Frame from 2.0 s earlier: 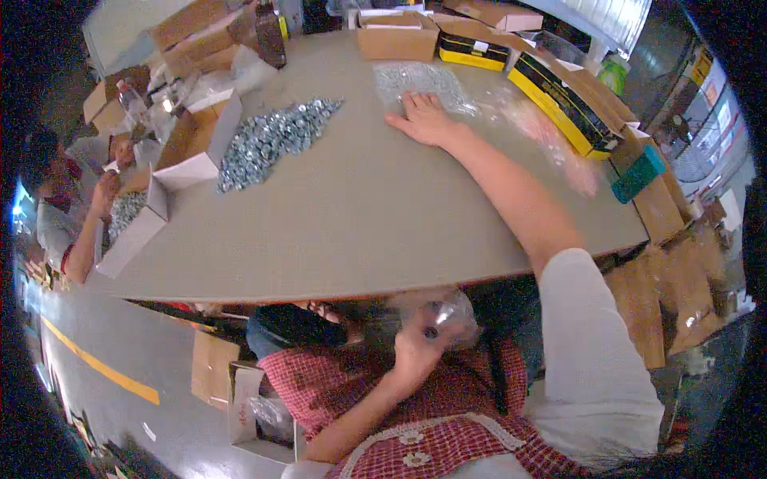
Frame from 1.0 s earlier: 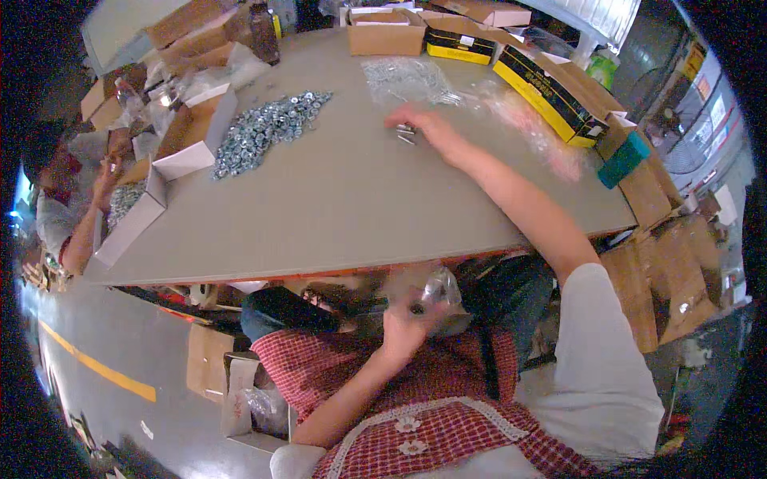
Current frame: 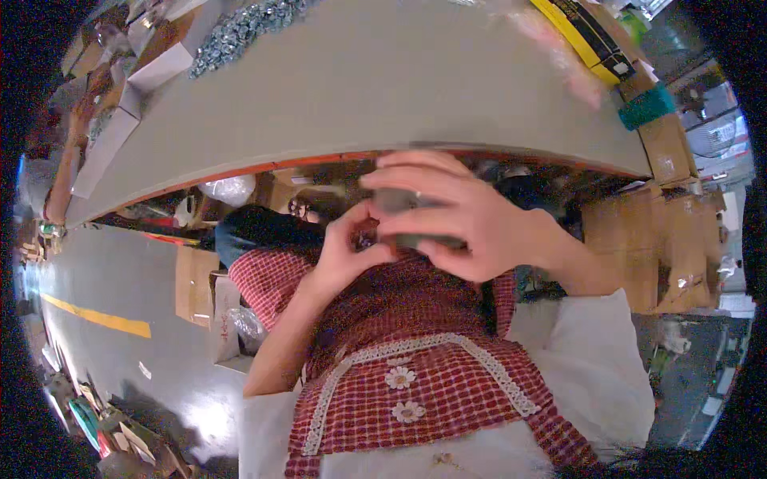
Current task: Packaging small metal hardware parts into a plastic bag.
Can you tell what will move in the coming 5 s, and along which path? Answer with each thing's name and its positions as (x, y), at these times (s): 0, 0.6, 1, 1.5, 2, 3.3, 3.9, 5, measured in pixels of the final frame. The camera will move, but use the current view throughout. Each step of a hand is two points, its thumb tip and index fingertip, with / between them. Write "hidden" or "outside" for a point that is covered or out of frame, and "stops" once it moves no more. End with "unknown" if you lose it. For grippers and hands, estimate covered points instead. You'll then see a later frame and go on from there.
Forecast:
clear plastic funnel: (401, 204) (410, 196) (415, 191) (421, 185) (421, 185) (421, 185) (421, 185) hidden
small clear zip bag: (367, 241) (381, 206) (420, 210) (582, 176) hidden hidden hidden hidden
small clear zip bag: hidden hidden hidden hidden hidden (544, 58) (504, 56) (418, 185)
left hand: (401, 252)/(392, 214) (364, 198)/(355, 183) (403, 192)/(398, 186) (440, 124)/(437, 117) (348, 89)/(347, 73) (368, 91)/(370, 80) (429, 99)/(420, 87) (400, 181)/(401, 162)
right hand: (430, 242)/(395, 222) (409, 197)/(420, 179) (434, 196)/(435, 178) (608, 185)/(602, 184) (585, 107)/(591, 94) (550, 58)/(552, 60) (535, 76)/(518, 63) (435, 204)/(445, 205)

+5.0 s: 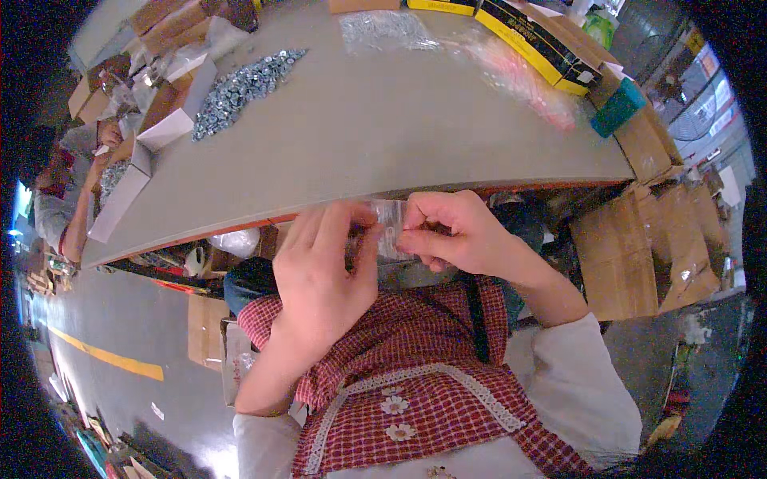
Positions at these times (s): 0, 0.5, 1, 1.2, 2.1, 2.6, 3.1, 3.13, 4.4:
small clear zip bag: (386, 230) (396, 221) (411, 223) (415, 223) (413, 229) (407, 237) (370, 251) (366, 246) (283, 269)
left hand: (368, 228)/(367, 213) (408, 238)/(395, 233) (408, 236)/(408, 227) (409, 237)/(410, 228) (407, 240)/(403, 235) (393, 246)/(386, 243) (360, 216)/(367, 232) (359, 211)/(368, 225) (293, 264)/(280, 264)
right hand: (404, 245)/(414, 244) (401, 256)/(410, 240) (413, 265)/(428, 249) (417, 265)/(427, 246) (426, 250)/(430, 235) (419, 242)/(425, 226) (409, 258)/(401, 243) (410, 253)/(403, 239) (199, 171)/(193, 147)

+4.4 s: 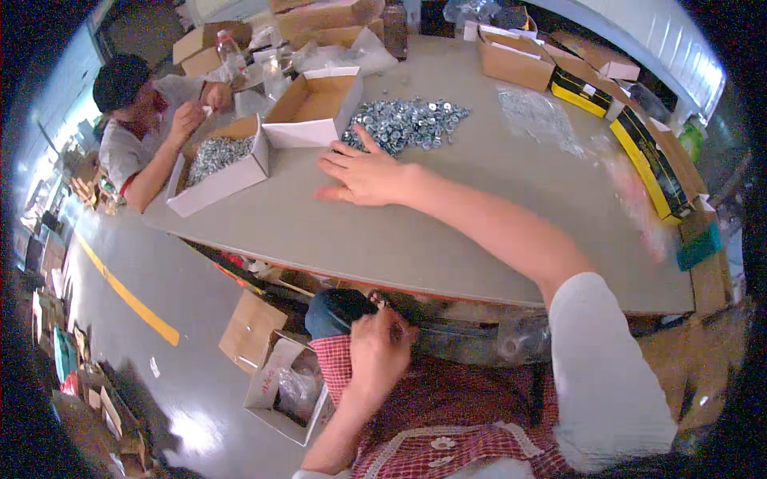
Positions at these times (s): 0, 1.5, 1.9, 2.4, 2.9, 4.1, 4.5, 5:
clear plastic funnel: (524, 335) (517, 333) (517, 331) (521, 330) (516, 341) (510, 330) stops
small bunch of silver nuts: hidden (515, 212) (521, 244) (514, 321) hidden hidden hidden hidden
small bunch of silver screws: hidden hidden hidden hidden hidden hidden (545, 200) (538, 216)
left hand: (409, 329)/(398, 326) (525, 358)/(510, 339) (519, 356)/(507, 335) (529, 356)/(518, 336) (515, 354)/(503, 334) (523, 350)/(507, 334) stops
right hand: (332, 196)/(327, 163) (500, 224)/(496, 197) (526, 232)/(514, 225) (546, 257)/(529, 255) (514, 114)/(528, 105) (537, 245)/(540, 200) (560, 223)/(560, 197) (545, 225)/(544, 212)

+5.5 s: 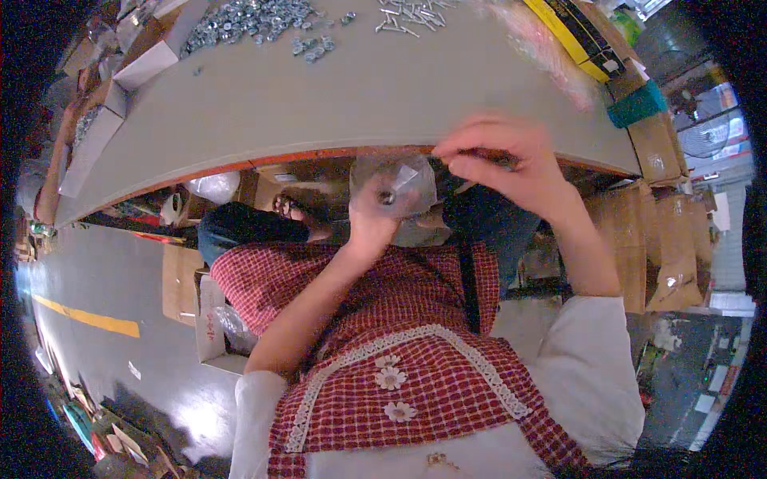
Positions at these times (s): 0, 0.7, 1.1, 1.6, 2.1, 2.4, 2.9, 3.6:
small clear zip bag: hidden (341, 267) (381, 235) (474, 229) hidden hidden hidden hidden
small clear zip bag: hidden hidden hidden hidden hidden (522, 141) (491, 139) (438, 137)
small clear zip bag: hidden hidden hidden hidden hidden hidden (506, 88) (535, 83)
left hand: (413, 195)/(394, 184) (372, 281)/(367, 247) (356, 226)/(355, 211) (461, 200)/(466, 198) (518, 83)/(516, 54) (494, 147)/(507, 124) (418, 99)/(417, 91) (429, 141)/(426, 119)
right hand: (456, 168)/(443, 153) (376, 274)/(368, 262) (412, 227)/(414, 208) (495, 236)/(499, 225) (645, 228)/(643, 217) (549, 183)/(563, 157) (479, 153)/(504, 93) (515, 161)/(517, 79)

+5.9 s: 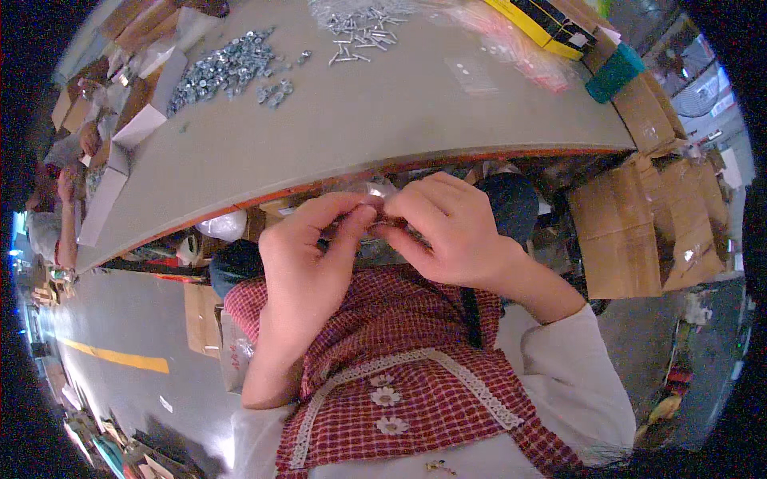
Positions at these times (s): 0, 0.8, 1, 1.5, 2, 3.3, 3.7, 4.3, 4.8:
small clear zip bag: (381, 223) (343, 227) (339, 230) (338, 230) (345, 227) (353, 248) (342, 251) (353, 257) (356, 258)
left hand: (360, 214)/(356, 205) (334, 223)/(331, 223) (331, 230)/(331, 221) (331, 230)/(330, 223) (336, 230)/(331, 225) (334, 243)/(336, 236) (332, 248)/(331, 239) (333, 249)/(333, 247) (335, 250)/(337, 246)
right hand: (388, 240)/(390, 215) (355, 230)/(353, 224) (357, 227)/(350, 219) (359, 228)/(349, 222) (365, 226)/(356, 220) (367, 242)/(354, 233) (355, 263)/(351, 238) (358, 243)/(352, 250) (359, 247)/(353, 250)

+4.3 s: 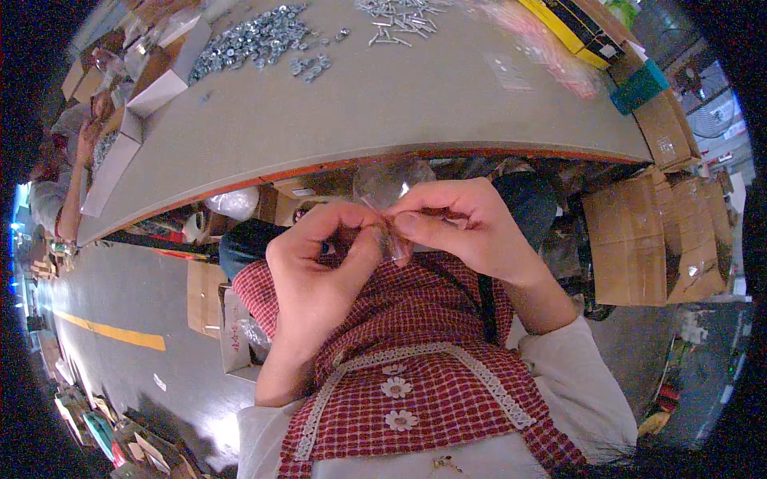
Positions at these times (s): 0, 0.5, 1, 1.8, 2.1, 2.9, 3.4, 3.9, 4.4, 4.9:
small clear zip bag: (393, 239) (396, 241) (391, 227) (425, 147) (417, 148) (342, 226) (396, 227) (452, 270) (450, 250) (442, 237)
left hand: (372, 231)/(372, 228) (374, 231)/(376, 227) (365, 218)/(369, 204) (183, 225)/(170, 183) (178, 221)/(163, 181) (334, 233)/(325, 236) (371, 219)/(377, 213) (437, 252)/(414, 264) (441, 242)/(429, 245) (430, 235)/(430, 215)
right hand: (402, 225)/(392, 233) (403, 229)/(393, 233) (411, 212)/(405, 196) (449, 141)/(450, 134) (439, 139)/(439, 133) (360, 223)/(352, 199) (405, 230)/(405, 220) (466, 257)/(462, 241) (470, 245)/(468, 232) (453, 225)/(451, 202)

